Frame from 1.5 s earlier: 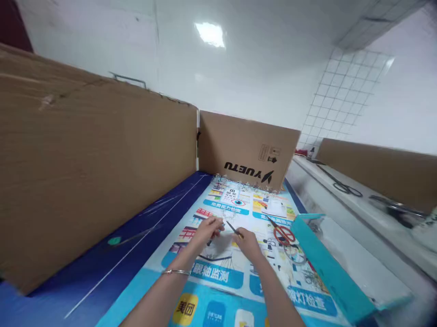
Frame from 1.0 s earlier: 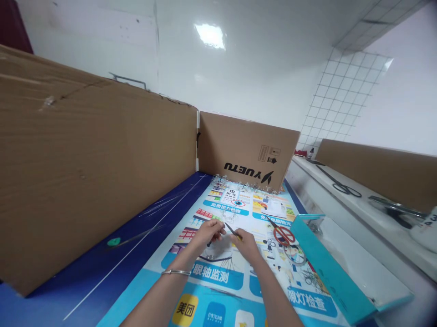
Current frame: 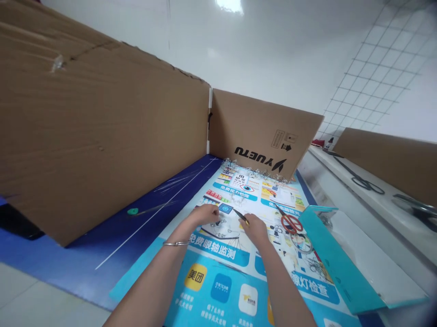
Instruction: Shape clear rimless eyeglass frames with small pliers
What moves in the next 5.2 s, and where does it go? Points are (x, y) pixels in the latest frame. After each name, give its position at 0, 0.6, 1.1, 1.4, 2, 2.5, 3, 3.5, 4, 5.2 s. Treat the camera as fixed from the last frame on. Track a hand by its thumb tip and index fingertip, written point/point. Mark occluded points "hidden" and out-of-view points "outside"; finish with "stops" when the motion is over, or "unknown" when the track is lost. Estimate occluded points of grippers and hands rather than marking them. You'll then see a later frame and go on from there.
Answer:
small yellow-handled pliers: (243, 218) (244, 218) (245, 217) (248, 215) (252, 215) (254, 216) (258, 217) (257, 218) stops
clear rimless eyeglass frame: (221, 221) (223, 221) (223, 217) (223, 208) (234, 213) (245, 221) (249, 225) (249, 225) (248, 227) (245, 225)
left hand: (218, 219)/(217, 218) (219, 219)/(221, 218) (223, 210)/(225, 210) (223, 199)/(223, 201) (230, 206)/(230, 205) (242, 215)/(237, 213) (251, 221)/(242, 221) (250, 216)/(251, 217) (250, 217)/(250, 221) (242, 210)/(243, 216)
right hand: (242, 220)/(244, 219) (242, 220)/(244, 220) (243, 219)/(244, 218) (247, 216)/(246, 220) (250, 215)/(250, 222) (253, 219)/(252, 225) (256, 219)/(254, 225) (255, 221)/(254, 224) (254, 222)/(254, 226) (254, 221)/(254, 221)

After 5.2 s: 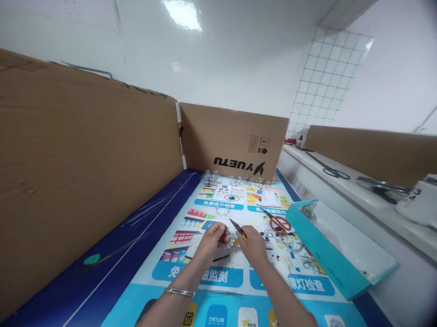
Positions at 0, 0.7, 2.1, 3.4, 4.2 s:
clear rimless eyeglass frame: (231, 240) (231, 241) (223, 235) stops

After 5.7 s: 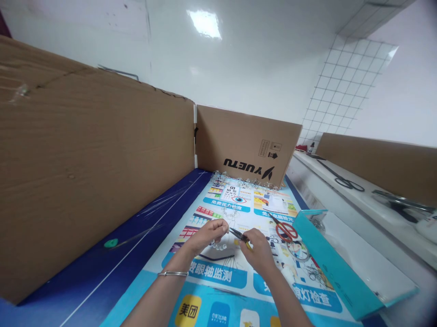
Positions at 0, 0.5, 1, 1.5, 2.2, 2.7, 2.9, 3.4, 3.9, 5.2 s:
clear rimless eyeglass frame: (221, 243) (221, 243) (224, 240) (221, 241) (224, 241) (226, 240) (226, 240) (226, 240) (228, 240) (232, 239)
left hand: (227, 229)/(226, 234) (228, 228)/(227, 234) (229, 225)/(228, 230) (226, 224)/(224, 231) (230, 226)/(228, 231) (231, 224)/(229, 230) (231, 224)/(230, 230) (231, 224)/(231, 230) (232, 224)/(231, 229) (233, 224)/(235, 229)

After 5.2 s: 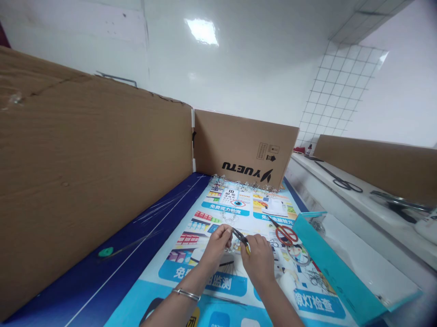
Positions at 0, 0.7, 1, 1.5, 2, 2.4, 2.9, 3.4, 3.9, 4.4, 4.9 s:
clear rimless eyeglass frame: (231, 244) (231, 244) (231, 244) (229, 244) (227, 241) (229, 242) (229, 243) (229, 244) (229, 244) (207, 236) (221, 240)
left hand: (231, 229)/(233, 234) (233, 230)/(232, 237) (233, 230)/(233, 236) (231, 229)/(231, 235) (228, 226)/(229, 233) (229, 228)/(230, 235) (230, 228)/(231, 236) (231, 229)/(231, 237) (233, 230)/(232, 238) (205, 220)/(204, 222) (219, 223)/(219, 224)

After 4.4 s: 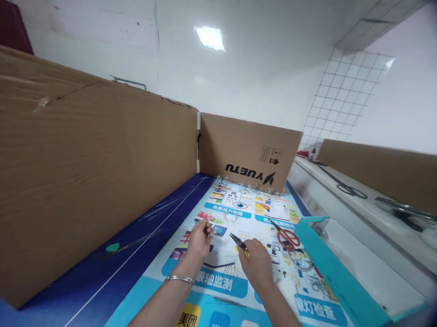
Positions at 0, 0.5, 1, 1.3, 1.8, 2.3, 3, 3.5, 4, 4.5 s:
clear rimless eyeglass frame: (210, 236) (224, 241) (231, 247) (230, 247) (231, 247) (231, 247) (230, 247) (226, 247) stops
left hand: (208, 221)/(207, 222) (222, 223)/(223, 225) (229, 228)/(229, 232) (229, 229)/(229, 232) (231, 230)/(231, 232) (232, 231)/(232, 235) (233, 232)/(233, 235) (230, 230)/(229, 234) stops

